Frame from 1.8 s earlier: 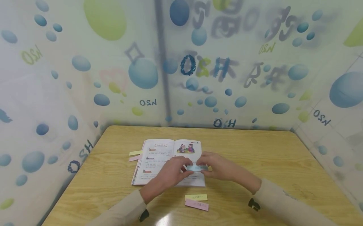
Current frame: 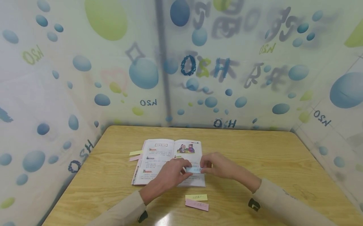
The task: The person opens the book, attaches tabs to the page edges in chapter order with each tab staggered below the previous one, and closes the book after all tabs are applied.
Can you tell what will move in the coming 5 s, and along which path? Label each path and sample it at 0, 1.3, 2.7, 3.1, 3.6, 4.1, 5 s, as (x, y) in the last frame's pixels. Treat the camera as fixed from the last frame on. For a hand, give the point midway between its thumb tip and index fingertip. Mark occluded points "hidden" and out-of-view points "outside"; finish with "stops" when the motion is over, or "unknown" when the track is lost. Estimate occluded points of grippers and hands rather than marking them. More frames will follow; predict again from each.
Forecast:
blue sticky tab pad: (195, 170) (192, 169) (177, 189) stops
single blue sticky tab: hidden (192, 161) (213, 161) (212, 163) (212, 164) (209, 159) (207, 159)
left hand: (189, 172) (184, 173) (169, 190) (168, 189) (170, 185) (173, 177) (174, 177)
right hand: (198, 171) (197, 162) (216, 162) (215, 164) (214, 164) (212, 159) (210, 159)

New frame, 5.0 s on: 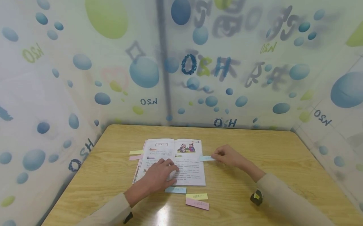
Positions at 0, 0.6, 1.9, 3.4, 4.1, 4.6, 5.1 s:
left hand: (174, 176) (174, 176) (188, 168) (195, 162) (195, 166) (187, 171) (177, 175)
right hand: (210, 158) (210, 161) (209, 162) (210, 160) (210, 160) (206, 158) (194, 162)

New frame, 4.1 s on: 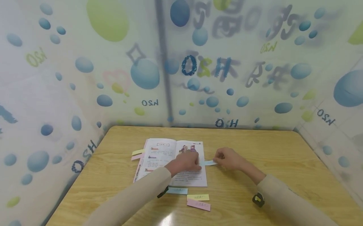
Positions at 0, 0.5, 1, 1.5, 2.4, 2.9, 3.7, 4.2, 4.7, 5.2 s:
pink-covered illustrated book: (173, 163) (173, 163) (173, 163) (173, 163) (174, 163) (174, 162) (174, 162) (175, 160) (189, 159) (192, 161)
left hand: (196, 167) (188, 172) (178, 176) (158, 178) (142, 173) (144, 173) (143, 168) (143, 157) (183, 149) (198, 171)
right hand: (212, 160) (207, 158) (195, 163) (192, 180) (197, 182) (199, 181) (198, 181) (199, 181) (212, 175) (231, 171)

